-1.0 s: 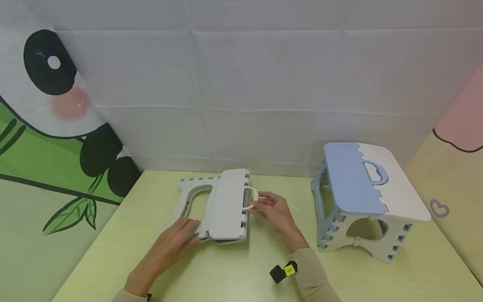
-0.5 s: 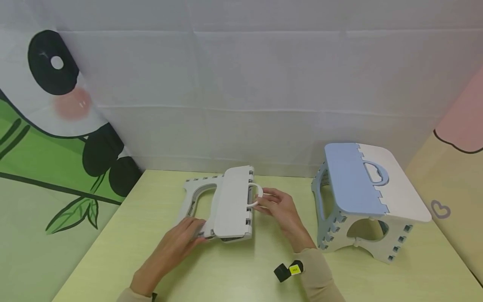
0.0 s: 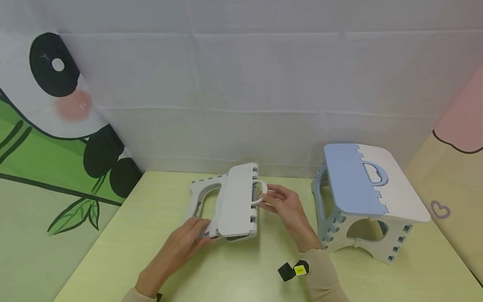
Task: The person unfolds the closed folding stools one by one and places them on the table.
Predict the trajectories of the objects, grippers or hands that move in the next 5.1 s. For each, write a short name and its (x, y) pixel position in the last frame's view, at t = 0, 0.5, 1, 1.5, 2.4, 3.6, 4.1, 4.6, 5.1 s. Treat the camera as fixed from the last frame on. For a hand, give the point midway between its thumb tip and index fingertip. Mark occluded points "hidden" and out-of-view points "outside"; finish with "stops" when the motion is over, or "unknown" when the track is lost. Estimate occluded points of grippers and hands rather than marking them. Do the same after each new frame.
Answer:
white and gray folding stool: (226, 203) (232, 201) (237, 200) (240, 199) (245, 198) (252, 195) (254, 194) stops
left hand: (206, 230) (211, 229) (216, 229) (220, 229) (225, 230) (233, 229) (235, 229) (236, 229) (240, 228)
right hand: (256, 191) (261, 188) (265, 185) (268, 182) (271, 179) (275, 173) (275, 169) (274, 167) (272, 164)

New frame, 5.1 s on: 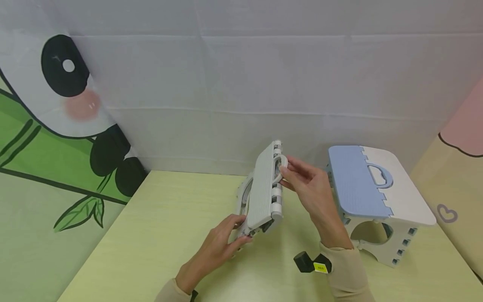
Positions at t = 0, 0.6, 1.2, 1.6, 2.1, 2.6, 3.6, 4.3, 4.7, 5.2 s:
left hand: (243, 228) (247, 229) (252, 228) (254, 228) stops
right hand: (276, 164) (275, 161) (275, 159) (272, 157) (268, 155) (264, 154) (262, 154) (262, 161) (264, 166) (266, 174)

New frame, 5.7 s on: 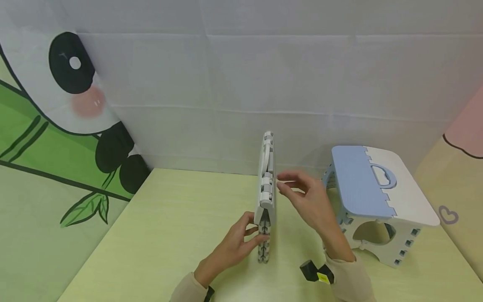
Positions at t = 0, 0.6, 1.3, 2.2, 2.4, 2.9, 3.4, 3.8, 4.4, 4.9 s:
right hand: (271, 181) (272, 192) (271, 204) (267, 220) (266, 221) (263, 223) (260, 224) (259, 226) stops

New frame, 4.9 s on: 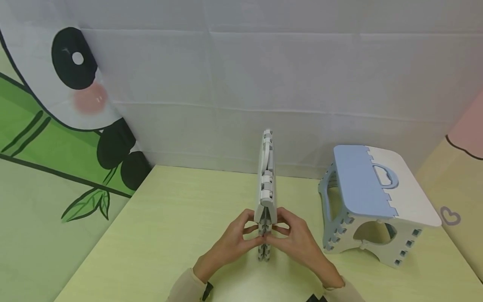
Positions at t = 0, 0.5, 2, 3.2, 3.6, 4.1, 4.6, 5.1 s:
left hand: (258, 227) (258, 228) (252, 226) (248, 225) (246, 225) (244, 224) stops
right hand: (257, 224) (259, 225) (269, 223) (274, 222) (275, 222) (278, 223) stops

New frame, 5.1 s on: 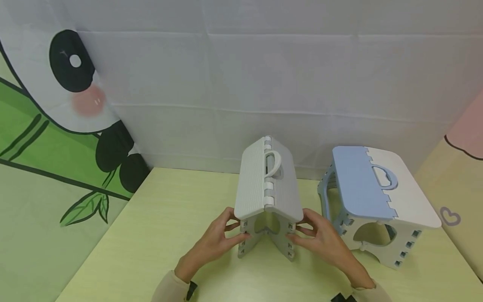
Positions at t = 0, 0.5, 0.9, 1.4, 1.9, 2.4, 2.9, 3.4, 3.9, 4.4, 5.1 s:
left hand: (241, 226) (239, 225) (238, 225) (238, 224) (238, 224) (233, 223) (224, 214) (218, 204) (228, 204) (237, 205) (243, 208)
right hand: (281, 224) (284, 226) (285, 225) (286, 224) (286, 224) (290, 222) (298, 210) (304, 204) (299, 203) (289, 208) (284, 212)

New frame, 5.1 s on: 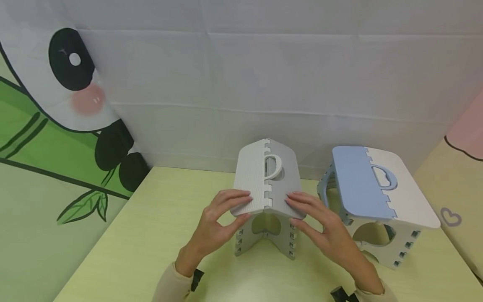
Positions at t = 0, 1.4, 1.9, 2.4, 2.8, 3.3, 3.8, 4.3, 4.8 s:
left hand: (244, 208) (244, 205) (248, 198) (249, 198) (245, 202) stops
right hand: (284, 212) (284, 209) (287, 201) (287, 200) (285, 205) (284, 203) (283, 202) (287, 204) (293, 206)

